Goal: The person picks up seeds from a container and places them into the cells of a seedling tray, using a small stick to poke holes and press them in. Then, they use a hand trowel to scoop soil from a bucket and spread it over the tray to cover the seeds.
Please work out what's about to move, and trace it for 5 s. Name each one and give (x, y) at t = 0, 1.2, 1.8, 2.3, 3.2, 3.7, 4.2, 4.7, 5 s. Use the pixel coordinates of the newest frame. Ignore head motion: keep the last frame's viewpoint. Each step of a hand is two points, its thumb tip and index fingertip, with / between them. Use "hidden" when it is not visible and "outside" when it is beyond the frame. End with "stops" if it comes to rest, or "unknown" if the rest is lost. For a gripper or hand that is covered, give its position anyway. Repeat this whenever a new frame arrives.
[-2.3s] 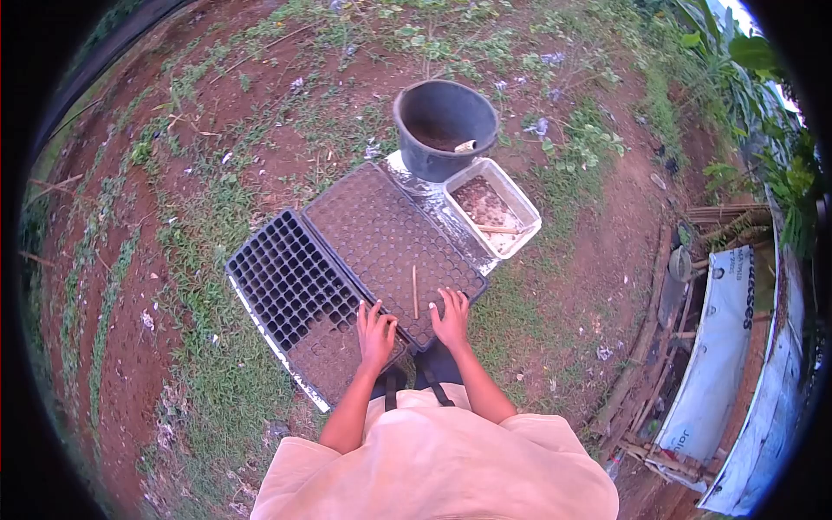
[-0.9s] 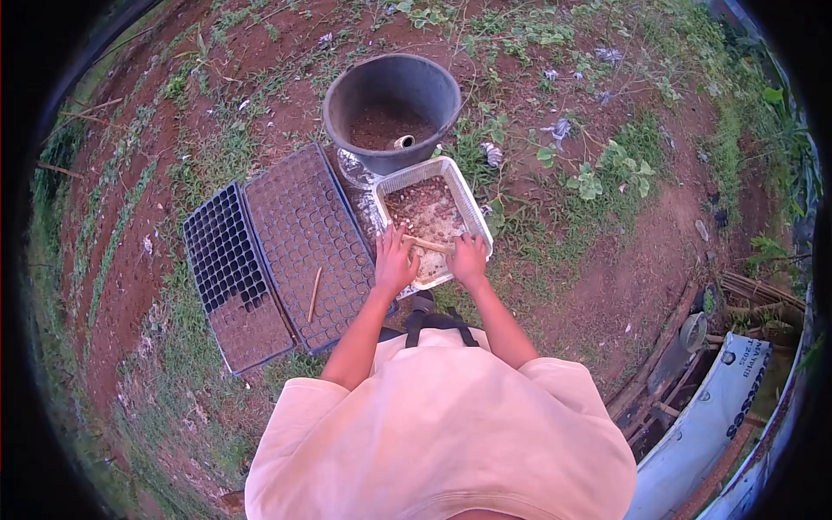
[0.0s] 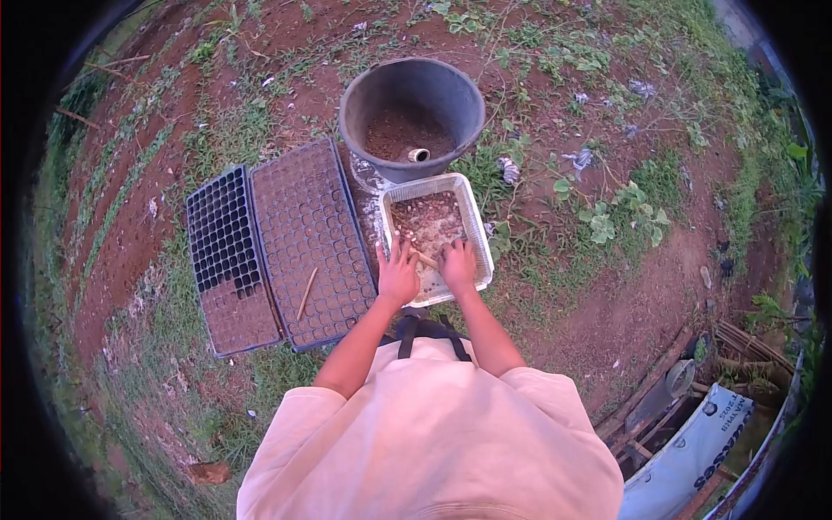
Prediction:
thin wooden stick: (307, 294) (307, 294) (307, 294) (307, 294) (307, 294) (307, 294) (310, 288) (313, 282) (284, 279)
left hand: (412, 275)/(415, 253) (309, 294)/(303, 278) (233, 321)/(227, 307) (232, 323)/(228, 304) (231, 326)/(227, 305) (233, 322)/(227, 303) (272, 316)/(273, 298) (277, 315)/(278, 296) (257, 316)/(251, 298)
right hand: (441, 258)/(443, 249) (345, 269)/(345, 262) (251, 296)/(250, 290) (236, 295)/(236, 290) (240, 306)/(235, 294) (242, 305)/(236, 292) (302, 301)/(308, 297) (309, 291)/(313, 282) (287, 289)/(285, 278)

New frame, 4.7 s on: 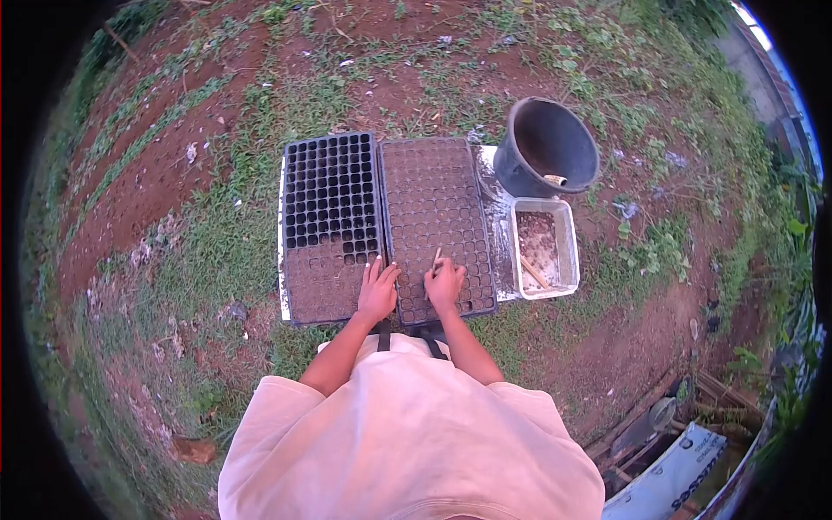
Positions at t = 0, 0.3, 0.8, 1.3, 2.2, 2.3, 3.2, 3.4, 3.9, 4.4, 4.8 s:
thin wooden stick: (435, 263) (408, 254) (358, 269) (351, 265) (351, 264) (354, 262) (345, 259) (349, 262) (348, 263) (352, 262) (355, 258)
left hand: (392, 288)/(398, 270) (370, 285)/(370, 266) (333, 295)/(329, 275) (328, 291)/(327, 269) (324, 286)/(327, 268) (323, 286)/(328, 269) (323, 288)/(329, 268) (323, 288)/(329, 268) (325, 290)/(329, 269) (322, 289)/(328, 269) (321, 280)/(324, 259)
right hand: (430, 270)/(438, 263) (411, 264)/(413, 253) (364, 272)/(358, 267) (357, 268)/(350, 263) (354, 268)/(351, 261) (356, 267)/(353, 260) (347, 265)/(345, 256) (352, 269)/(350, 261) (351, 270)/(349, 262) (354, 268)/(354, 261) (355, 264)/(354, 257)

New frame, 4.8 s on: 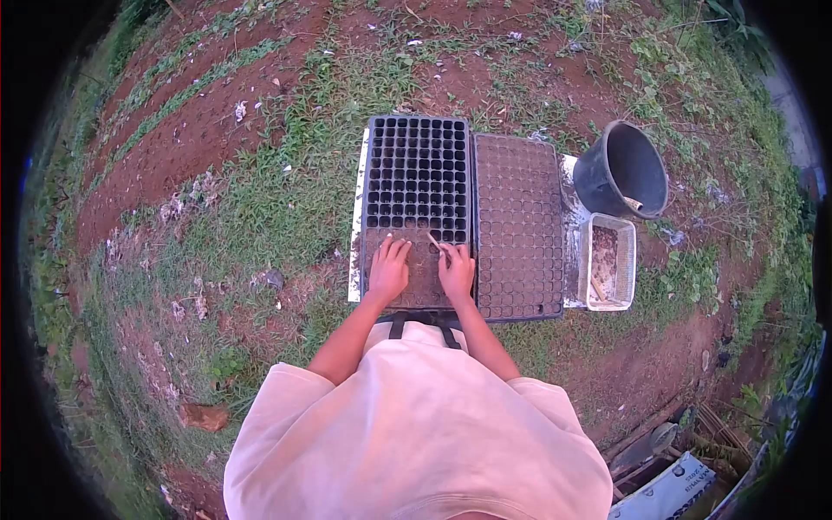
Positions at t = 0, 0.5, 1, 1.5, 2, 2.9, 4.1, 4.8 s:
right hand: (443, 254)/(443, 247) (448, 248)/(442, 241) (444, 252)/(441, 241) (441, 249)/(436, 239) stops

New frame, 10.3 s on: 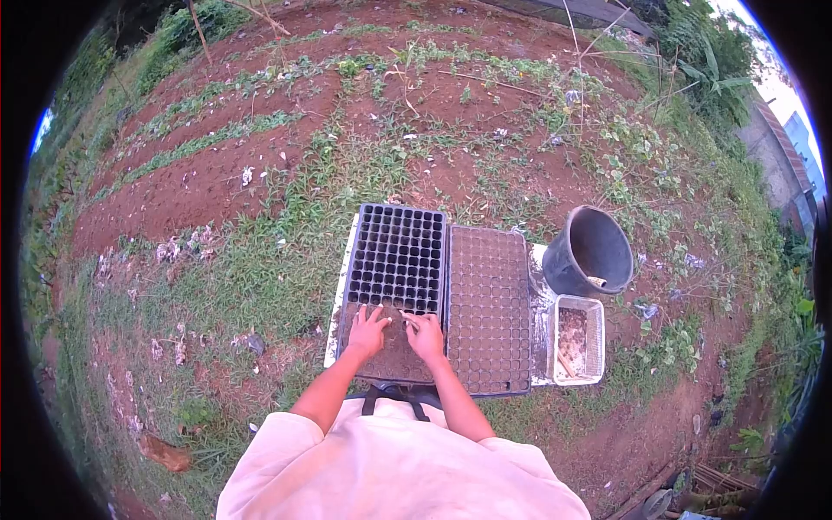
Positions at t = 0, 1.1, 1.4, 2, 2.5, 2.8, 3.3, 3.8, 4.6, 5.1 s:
thin wooden stick: (410, 320) (410, 321) (408, 322) (437, 327) (479, 331) (489, 329) (488, 336) stops
left hand: (379, 335)/(389, 322) (379, 334)/(389, 321) (379, 334)/(389, 322) (388, 331)/(394, 316) (426, 337)/(425, 332) (432, 338)/(432, 333) (437, 345)/(437, 341) (459, 339)/(457, 335) (562, 344)/(561, 340) (565, 341)/(563, 333)
right hand: (408, 325)/(404, 315) (407, 325)/(404, 313) (408, 327)/(404, 316) (434, 329)/(436, 314) (470, 350)/(476, 333) (475, 352)/(483, 335) (480, 363)/(490, 348) (511, 359)/(518, 345) (589, 351)/(593, 342) (587, 352)/(590, 342)

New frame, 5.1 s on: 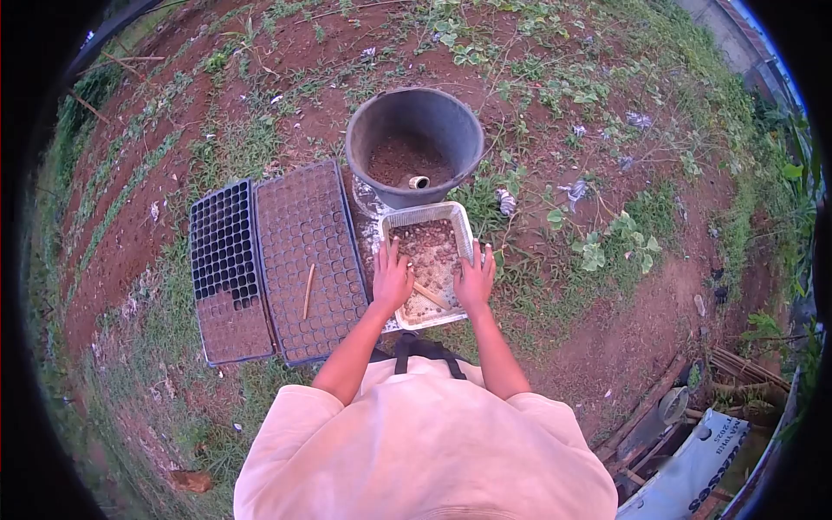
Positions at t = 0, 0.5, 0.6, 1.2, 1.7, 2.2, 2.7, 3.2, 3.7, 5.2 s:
left hand: (409, 270)/(406, 260) (410, 260)/(408, 251) (409, 262)/(408, 252) (408, 263)/(406, 254) (409, 263)/(406, 254) (409, 262)/(406, 254) (408, 259)/(408, 251) (369, 269)/(371, 261) (272, 297)/(270, 288) (228, 325)/(223, 304)
right hand: (459, 273)/(461, 260) (452, 259)/(452, 245) (449, 257)/(449, 243) (440, 253)/(439, 239) (435, 250)/(435, 244) (432, 251)/(433, 244) (427, 256)/(433, 250) (404, 261)/(409, 256) (300, 278)/(298, 271) (229, 296)/(223, 288)

